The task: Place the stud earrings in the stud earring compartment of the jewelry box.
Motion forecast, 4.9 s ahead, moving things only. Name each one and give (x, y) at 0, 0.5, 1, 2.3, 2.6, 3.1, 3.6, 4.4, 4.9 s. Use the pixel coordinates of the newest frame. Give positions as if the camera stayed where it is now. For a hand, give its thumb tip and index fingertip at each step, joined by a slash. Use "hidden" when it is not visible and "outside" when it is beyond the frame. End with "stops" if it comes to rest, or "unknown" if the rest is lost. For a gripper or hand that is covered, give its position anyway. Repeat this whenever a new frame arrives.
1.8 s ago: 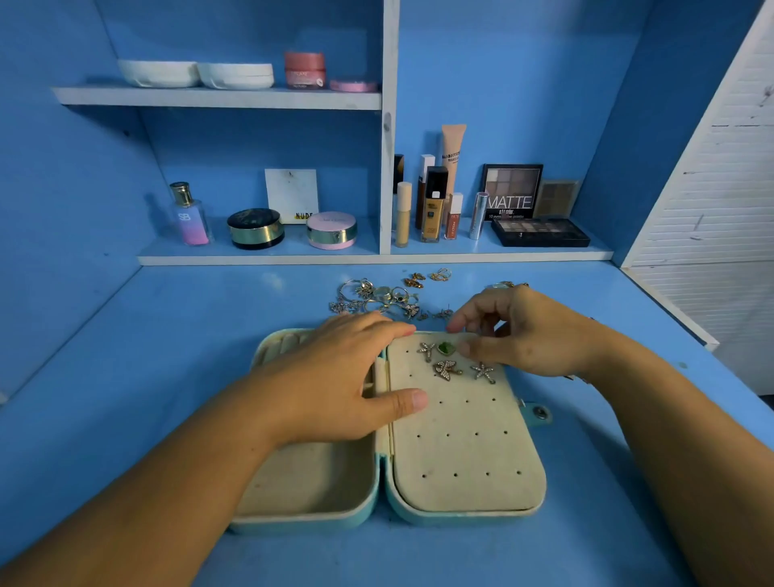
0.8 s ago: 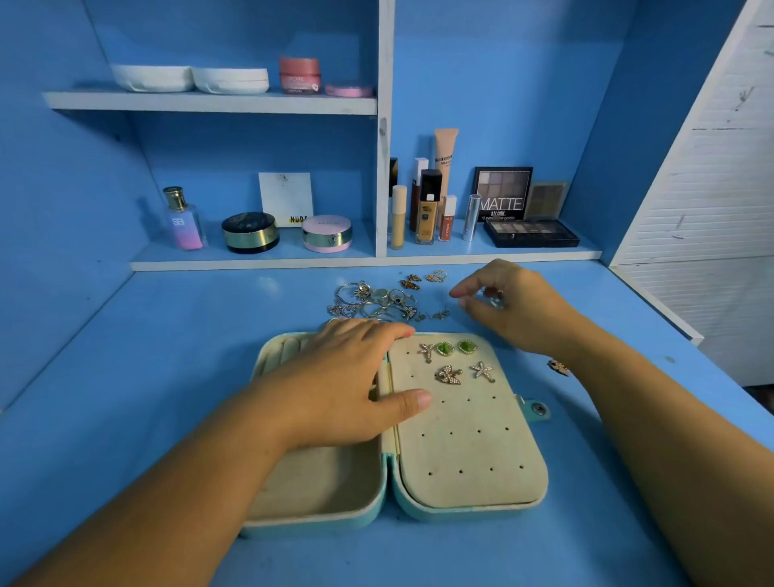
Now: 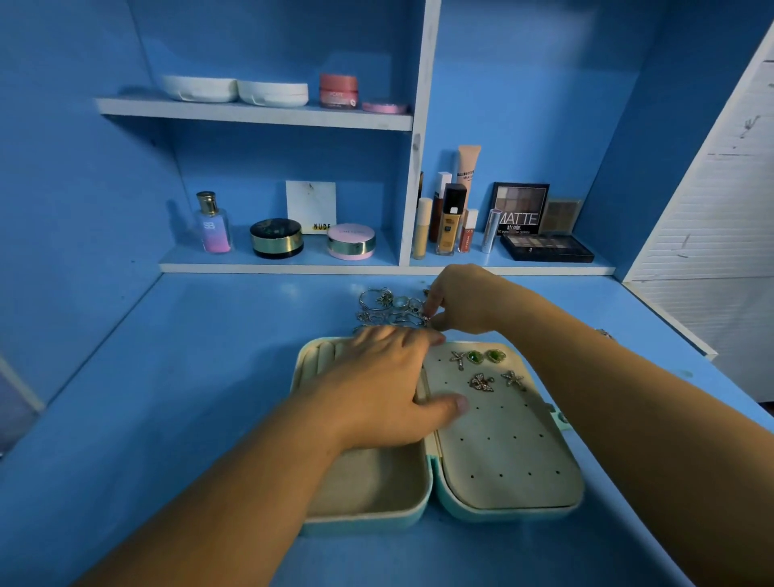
fish-shaped stud earring: (433, 318) (426, 315) (477, 353) (495, 407) (496, 391) (496, 362) hidden hidden (482, 380)
left hand: (472, 397)/(451, 323) (471, 394)/(452, 322) (471, 398)/(452, 329) (486, 416)/(493, 398) (492, 409)/(481, 407) (473, 345)/(467, 354) (464, 370)/(465, 369) (480, 374)/(487, 363) (462, 366)/(472, 354)
right hand: (424, 321)/(426, 314) (427, 317)/(432, 316) (470, 354)/(474, 353) (490, 355)/(486, 340) (485, 352)/(484, 341) (488, 347)/(487, 342) (489, 340)/(488, 333) stops

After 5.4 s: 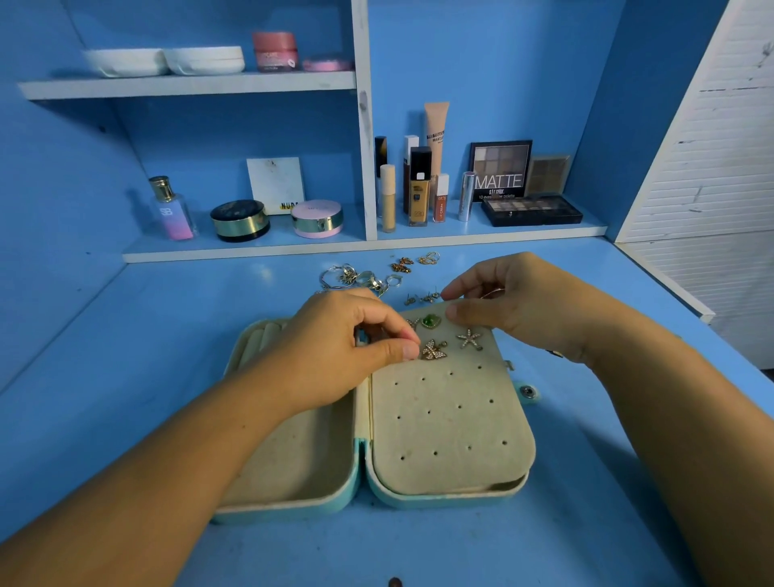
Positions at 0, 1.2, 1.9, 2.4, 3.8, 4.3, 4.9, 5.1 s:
beige perforated earring panel: (449, 399) (416, 367) (390, 363) (378, 366) (382, 368) (387, 369) (420, 367) (445, 386)
fish-shaped stud earring: hidden (385, 335) hidden hidden hidden hidden (389, 335) (402, 355)
left hand: (419, 349)/(422, 342) (401, 322)/(393, 276) (377, 326)/(375, 271) (368, 328)/(364, 275) (361, 329)/(363, 273) (363, 329)/(366, 274) (392, 341)/(395, 279) (401, 374)/(401, 304)
right hand: (443, 304)/(441, 297) (507, 273)/(493, 270) (477, 282)/(477, 280) (444, 264)/(444, 273) (376, 320)/(373, 335) (383, 327)/(381, 328) (433, 260)/(415, 289) (435, 289)/(424, 297)

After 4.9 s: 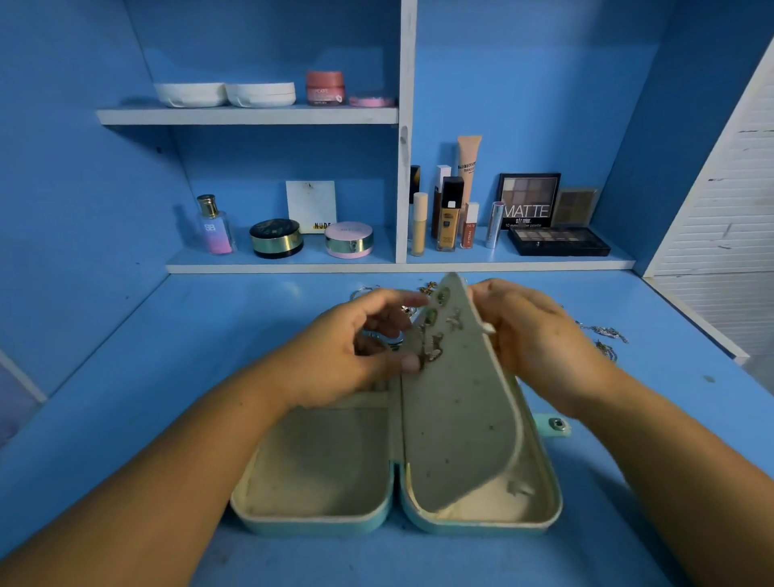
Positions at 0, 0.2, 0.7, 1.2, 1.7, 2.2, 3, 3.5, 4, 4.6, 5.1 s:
beige perforated earring panel: (457, 395) (480, 415) (479, 433) stops
fish-shaped stud earring: (423, 359) (436, 380) (436, 380) (436, 380) (436, 380) (436, 380) (436, 380) (436, 380) (436, 380) (436, 380) hidden
small silver stud earring: hidden hidden (456, 323) (456, 323) (456, 323) (453, 324) (448, 325) (464, 394) (465, 394) hidden hidden
left hand: (426, 366)/(431, 306) (435, 400)/(434, 329) (433, 397)/(432, 356) (432, 395)/(431, 357) (432, 387)/(430, 355) (432, 384)/(432, 354) (432, 384)/(430, 353) (438, 386)/(437, 351) (470, 399)/(480, 367) (467, 391)/(470, 391) (460, 389)/(463, 391)
right hand: (470, 290)/(451, 317) (470, 317)/(456, 324) (463, 344)/(459, 340) (525, 304)/(512, 299) (503, 307)/(493, 303) (433, 314)/(425, 304) (445, 319)/(442, 323) (512, 315)/(500, 308) (499, 309)/(494, 305) (484, 311)/(484, 310) (492, 330)/(492, 338)

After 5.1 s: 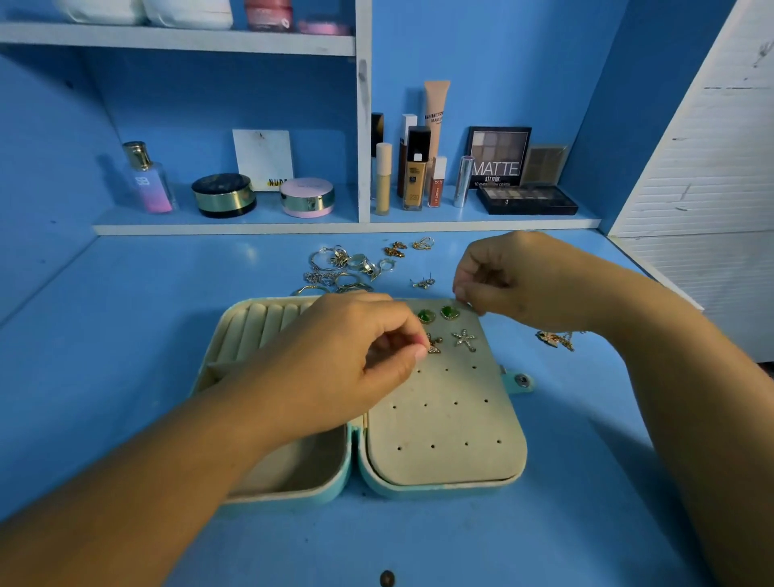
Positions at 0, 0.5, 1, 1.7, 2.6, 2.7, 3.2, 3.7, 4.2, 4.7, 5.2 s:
beige perforated earring panel: (444, 395) (443, 391) (442, 394) (442, 394) (444, 389) (446, 388) (451, 389) (454, 382) (447, 366) (418, 355) (380, 354)
small silver stud earring: hidden hidden hidden hidden (459, 358) (463, 358) (459, 344) (453, 329) (448, 313) hidden hidden
left hand: (424, 349)/(427, 351) (423, 366)/(433, 362) (416, 352)/(424, 354) (425, 347)/(417, 348) (458, 346)/(468, 360) (462, 351)/(472, 360) (469, 347)/(476, 360) (472, 336)/(461, 337) (445, 314)/(471, 234) (416, 298)/(439, 244) (386, 291)/(401, 236)
right hand: (458, 288)/(459, 295) (460, 277)/(460, 297) (496, 306)/(496, 315) (471, 302)/(462, 314) (473, 311)/(464, 298) (473, 311)/(465, 298) (473, 309)/(464, 291) (472, 300)/(462, 276) (468, 292)/(442, 246) (486, 280)/(475, 276) (469, 253)/(463, 251)

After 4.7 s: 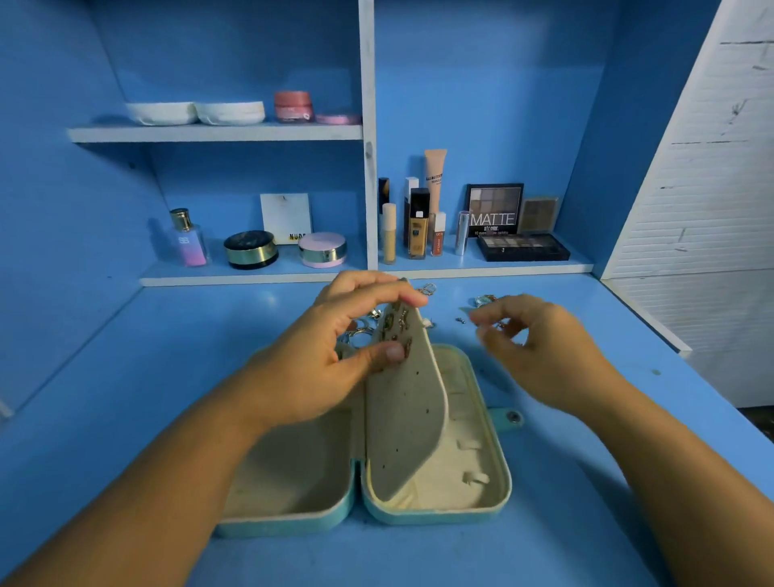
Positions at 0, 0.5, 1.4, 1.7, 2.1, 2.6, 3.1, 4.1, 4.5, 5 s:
beige perforated earring panel: (405, 393) (375, 392) (364, 395) (371, 393) (371, 392) (368, 391) (367, 387) (368, 389) (370, 390) (379, 391)
left hand: (409, 344)/(427, 298) (382, 339)/(393, 293) (373, 338)/(380, 292) (371, 340)/(383, 293) (377, 342)/(382, 291) (372, 336)/(380, 288) (374, 342)/(377, 288) (380, 344)/(379, 287) (378, 341)/(383, 288) (389, 345)/(389, 290)
right hand: (477, 325)/(467, 321) (467, 298)/(462, 296) (413, 373)/(414, 375) (421, 380)/(413, 382) (419, 385)/(414, 384) (402, 336)/(403, 341) (389, 337)/(379, 342) (389, 334)/(377, 343) (382, 334)/(370, 339) (383, 338)/(378, 342)

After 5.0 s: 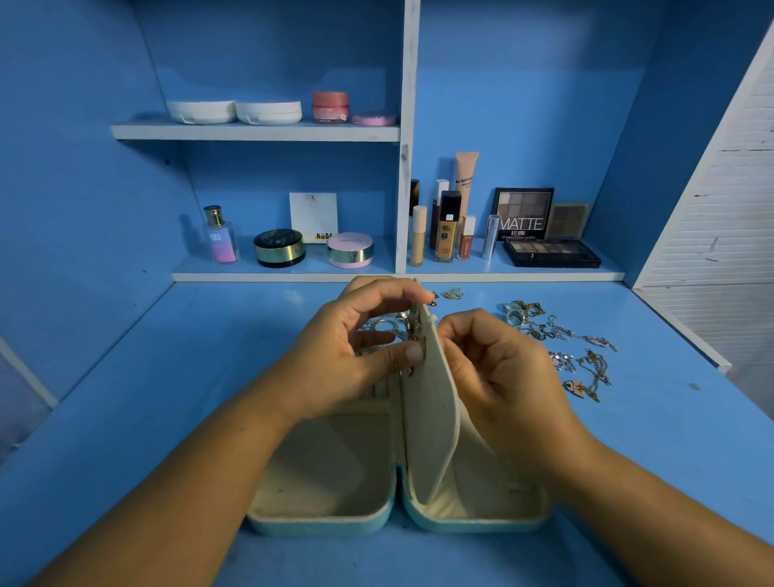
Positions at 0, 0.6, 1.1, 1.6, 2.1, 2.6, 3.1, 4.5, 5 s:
beige perforated earring panel: (431, 399) (464, 403) (474, 437) stops
left hand: (437, 353)/(436, 297) (443, 372)/(447, 297) (447, 423)/(439, 344) (448, 421)/(438, 348) (449, 422)/(437, 351) (449, 423)/(437, 349) (450, 422)/(438, 347) (480, 339)/(488, 327) (483, 342)/(493, 345)
right hand: (428, 345)/(422, 348) (481, 318)/(454, 305) (486, 377)/(473, 355) (526, 321)/(513, 314) (516, 330)/(513, 328) (511, 332)/(502, 329) (483, 347)/(473, 343) (504, 341)/(502, 338) (509, 338)/(510, 338)

